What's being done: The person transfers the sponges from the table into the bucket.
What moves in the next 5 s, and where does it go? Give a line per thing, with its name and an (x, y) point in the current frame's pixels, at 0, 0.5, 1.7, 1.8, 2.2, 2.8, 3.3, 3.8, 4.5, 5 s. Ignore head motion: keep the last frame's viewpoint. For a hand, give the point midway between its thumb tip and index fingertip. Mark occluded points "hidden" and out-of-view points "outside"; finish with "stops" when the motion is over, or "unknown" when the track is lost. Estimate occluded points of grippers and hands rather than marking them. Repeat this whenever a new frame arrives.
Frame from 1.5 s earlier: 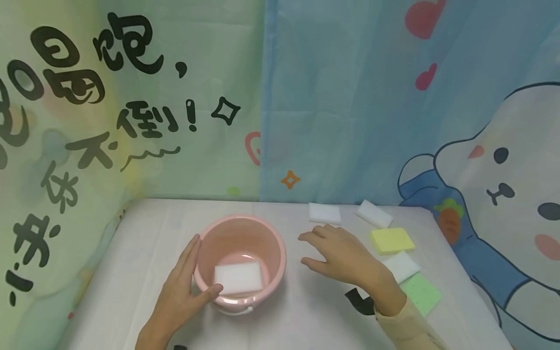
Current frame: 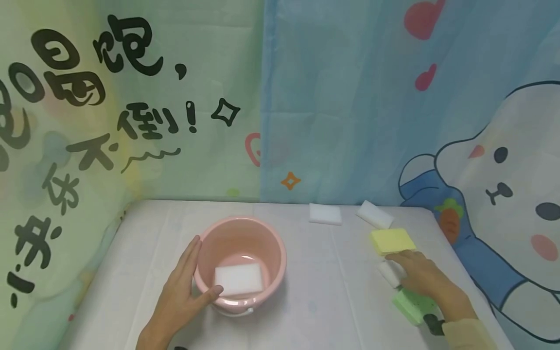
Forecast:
white sponge: (393, 272) (393, 272) (352, 252) (347, 249) (324, 243) (273, 243) (239, 260) (229, 270) (234, 272) (234, 272)
right hand: (404, 263) (405, 262) (367, 247) (362, 245) (341, 239) (293, 240) (265, 253) (255, 263) (268, 260) (313, 241)

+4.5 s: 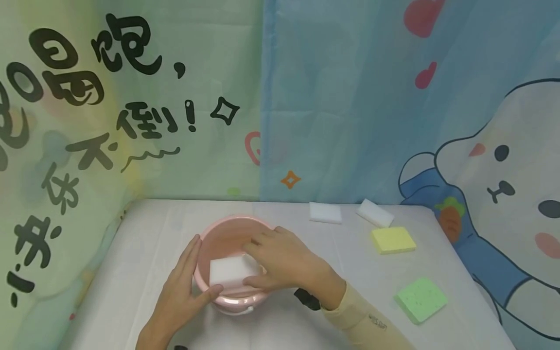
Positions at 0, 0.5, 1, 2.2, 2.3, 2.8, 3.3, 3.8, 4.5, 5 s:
yellow sponge: (394, 240) (394, 240) (394, 240) (384, 241) (383, 241) (383, 240) (373, 238) (351, 235) (301, 233) (258, 244)
right hand: (267, 260) (313, 240) (359, 233) (397, 236) (397, 236) (398, 235) (387, 234) (365, 232) (320, 231) (281, 242)

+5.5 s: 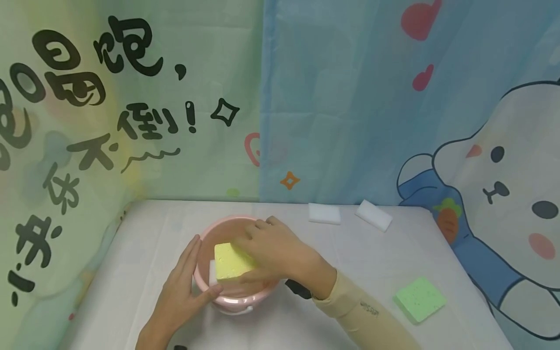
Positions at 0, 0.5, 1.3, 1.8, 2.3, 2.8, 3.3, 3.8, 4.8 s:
yellow sponge: (235, 261) (233, 272) (241, 272) stops
white sponge: (325, 213) (325, 213) (325, 213) (325, 213) (325, 213) (324, 213) (325, 213) (319, 214) (255, 228)
right hand: (261, 257) (256, 262) (291, 237) (328, 214) (343, 209) (346, 209) (345, 209) (340, 211) (287, 221)

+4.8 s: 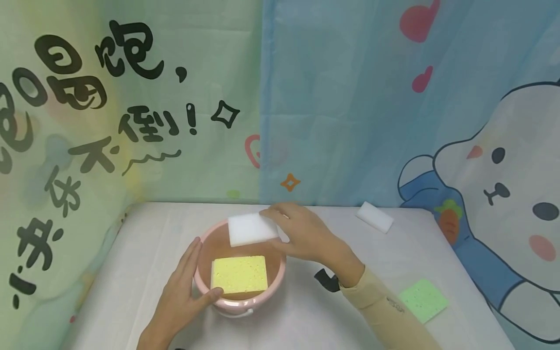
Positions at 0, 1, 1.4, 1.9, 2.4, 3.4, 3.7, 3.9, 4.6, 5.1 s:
white sponge: (252, 229) (241, 240) stops
white sponge: (375, 217) (375, 217) (375, 217) (375, 217) (375, 217) (375, 215) (374, 214) (370, 211) (325, 209) (283, 218)
right hand: (286, 224) (300, 219) (334, 209) (363, 207) (383, 210) (397, 217) (395, 216) (389, 214) (351, 211) (313, 219)

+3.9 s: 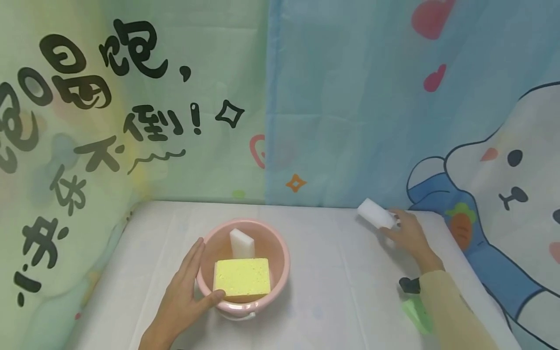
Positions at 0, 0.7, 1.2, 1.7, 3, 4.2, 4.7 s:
white sponge: (377, 215) (330, 214) (284, 225) (247, 234) (252, 253) stops
right hand: (397, 217) (357, 214) (318, 221) (283, 228) (374, 243) (432, 296) (426, 292)

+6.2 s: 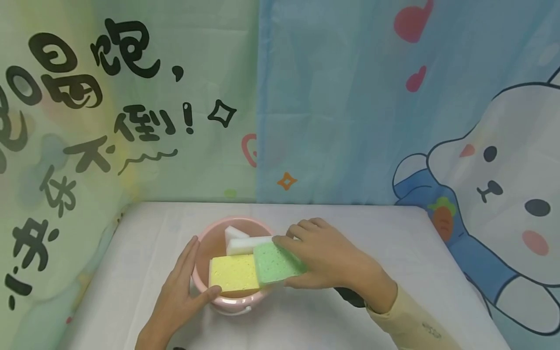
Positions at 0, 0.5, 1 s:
green sponge: (278, 262) (243, 266) (233, 268)
right hand: (298, 256) (267, 259) (257, 263)

